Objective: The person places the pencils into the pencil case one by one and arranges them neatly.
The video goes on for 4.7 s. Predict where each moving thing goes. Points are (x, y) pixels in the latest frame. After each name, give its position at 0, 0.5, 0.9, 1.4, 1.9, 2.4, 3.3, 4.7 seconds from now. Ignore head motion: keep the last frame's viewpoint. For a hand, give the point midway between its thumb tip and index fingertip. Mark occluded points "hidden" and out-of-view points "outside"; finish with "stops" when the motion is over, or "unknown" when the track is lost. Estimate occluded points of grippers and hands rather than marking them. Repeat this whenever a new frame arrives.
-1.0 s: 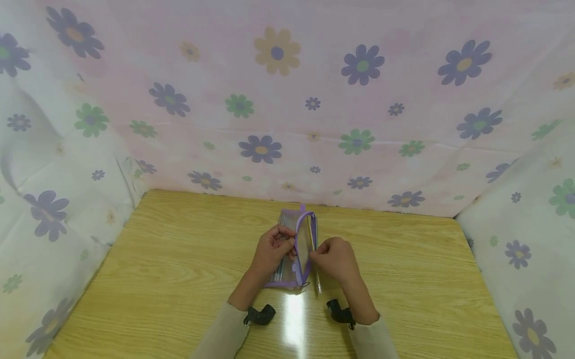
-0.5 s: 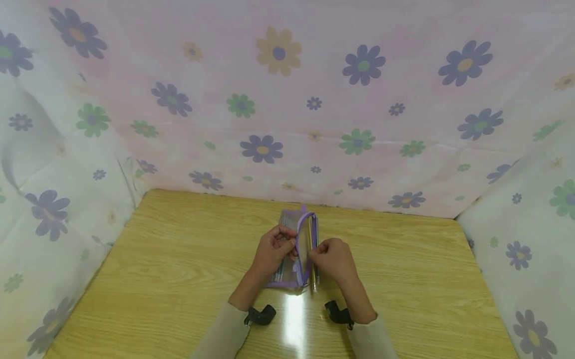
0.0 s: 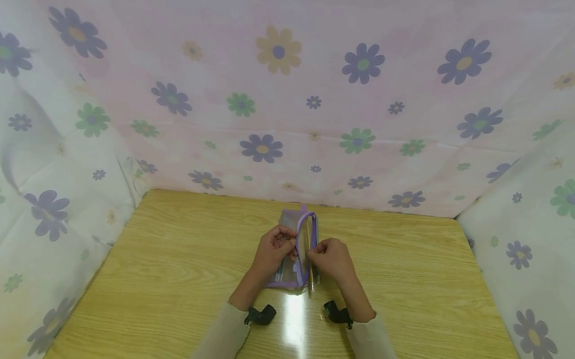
right hand: (305, 257) (305, 254) (303, 251) (299, 249) (299, 249) (308, 244) (314, 253) (312, 254)

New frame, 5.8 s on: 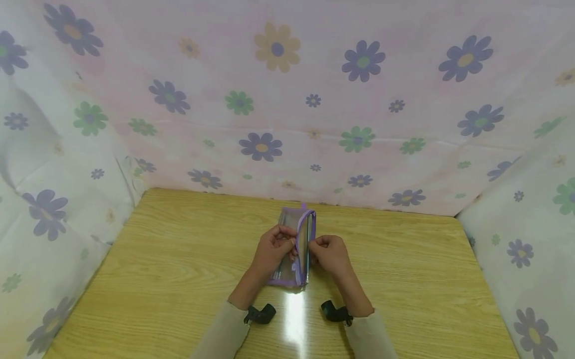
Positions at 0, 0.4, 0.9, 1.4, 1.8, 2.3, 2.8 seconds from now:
right hand: (304, 247) (302, 247) (298, 249) (299, 245) (304, 243) (315, 240) (315, 241)

